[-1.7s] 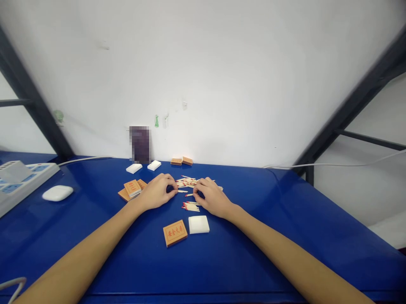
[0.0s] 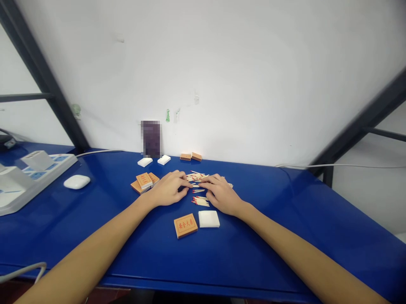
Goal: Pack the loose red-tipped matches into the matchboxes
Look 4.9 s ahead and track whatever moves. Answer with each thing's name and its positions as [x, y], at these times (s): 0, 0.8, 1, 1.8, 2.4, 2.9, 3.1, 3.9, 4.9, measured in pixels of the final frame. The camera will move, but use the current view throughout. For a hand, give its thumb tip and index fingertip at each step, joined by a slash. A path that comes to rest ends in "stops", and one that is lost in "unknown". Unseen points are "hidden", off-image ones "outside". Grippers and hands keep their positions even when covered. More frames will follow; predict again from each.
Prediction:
right hand: [208, 190]/[197, 186] [206, 189]/[197, 188] [207, 189]/[196, 190] [211, 194]/[197, 196] [211, 186]/[201, 180] [210, 187]/[199, 184] [210, 187]/[200, 185] [209, 186]/[199, 179] [207, 189]/[200, 188]

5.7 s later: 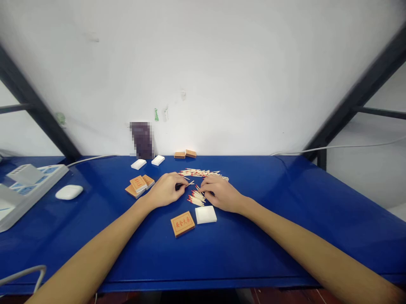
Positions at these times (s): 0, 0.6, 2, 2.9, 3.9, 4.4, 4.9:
left hand: [184, 187]/[190, 188] [184, 184]/[189, 184] [182, 180]/[195, 171] [185, 184]/[193, 184] [185, 182]/[192, 175] stops
right hand: [206, 190]/[199, 195] [205, 189]/[198, 189] [200, 194]/[199, 181] [205, 186]/[200, 188] [213, 177]/[210, 176] [211, 177]/[209, 177] [205, 178]/[203, 179]

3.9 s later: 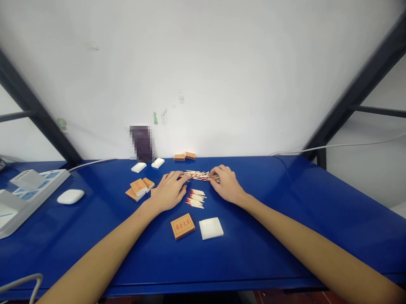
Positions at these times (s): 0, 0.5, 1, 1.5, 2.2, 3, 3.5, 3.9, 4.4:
left hand: [185, 185]/[191, 177] [186, 185]/[191, 181] [186, 186]/[192, 181] [186, 187]/[191, 186] [185, 185]/[190, 183] [187, 186]/[189, 177] [187, 187]/[191, 179] stops
right hand: [213, 178]/[210, 178] [211, 178]/[209, 179] [205, 180]/[203, 181] [207, 185]/[205, 185] [204, 186]/[206, 189] [203, 187]/[202, 188] [203, 187]/[198, 185] [202, 186]/[197, 181] [203, 185]/[200, 181]

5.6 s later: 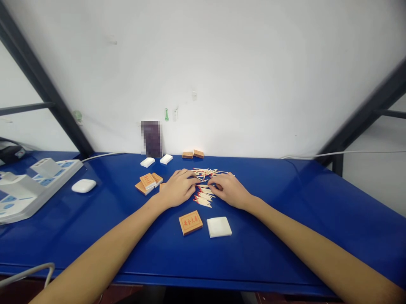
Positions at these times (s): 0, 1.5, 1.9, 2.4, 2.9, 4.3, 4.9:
right hand: [210, 187]/[208, 188] [211, 183]/[205, 179] [212, 182]/[207, 181] [210, 184]/[201, 181] [210, 184]/[204, 182] [212, 187]/[201, 187] [213, 185]/[203, 185]

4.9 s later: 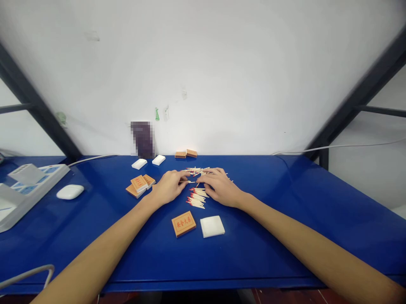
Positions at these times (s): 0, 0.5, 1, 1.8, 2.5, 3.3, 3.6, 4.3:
bunch of red-tipped matches: [197, 198] [197, 198] [197, 198] [197, 198] [198, 199] [200, 194] [203, 192] [202, 190]
left hand: [187, 182]/[193, 177] [191, 182]/[197, 177] [198, 181]/[207, 178] [187, 183]/[192, 182] [188, 177]/[184, 184] [190, 181]/[188, 186] [227, 240]/[218, 218] [206, 216]/[221, 219]
right hand: [206, 185]/[196, 186] [206, 189]/[196, 191] [216, 186]/[213, 182] [219, 184]/[223, 185] [202, 200]/[192, 190] [200, 200]/[195, 190] [204, 199]/[199, 194] [204, 195]/[201, 193]

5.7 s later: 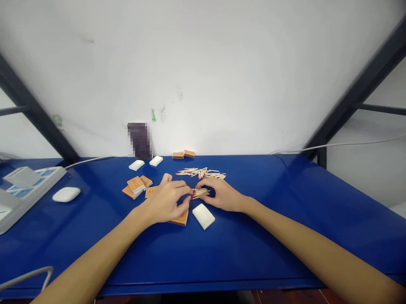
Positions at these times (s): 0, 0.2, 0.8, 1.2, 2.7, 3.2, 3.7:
bunch of red-tipped matches: [201, 193] [201, 192] [203, 191] [202, 191] [199, 196] [204, 211] [203, 215]
left hand: [190, 195]/[192, 197] [187, 193]/[189, 192] [196, 221]/[200, 211] [198, 218]/[188, 215] [184, 181]/[181, 189] [198, 232]/[191, 212] [201, 231]/[191, 216]
right hand: [202, 196]/[196, 192] [201, 196]/[196, 192] [202, 194]/[196, 190] [200, 193]/[196, 192] [198, 200]/[197, 200] [206, 213]/[202, 215] [204, 218]/[200, 220]

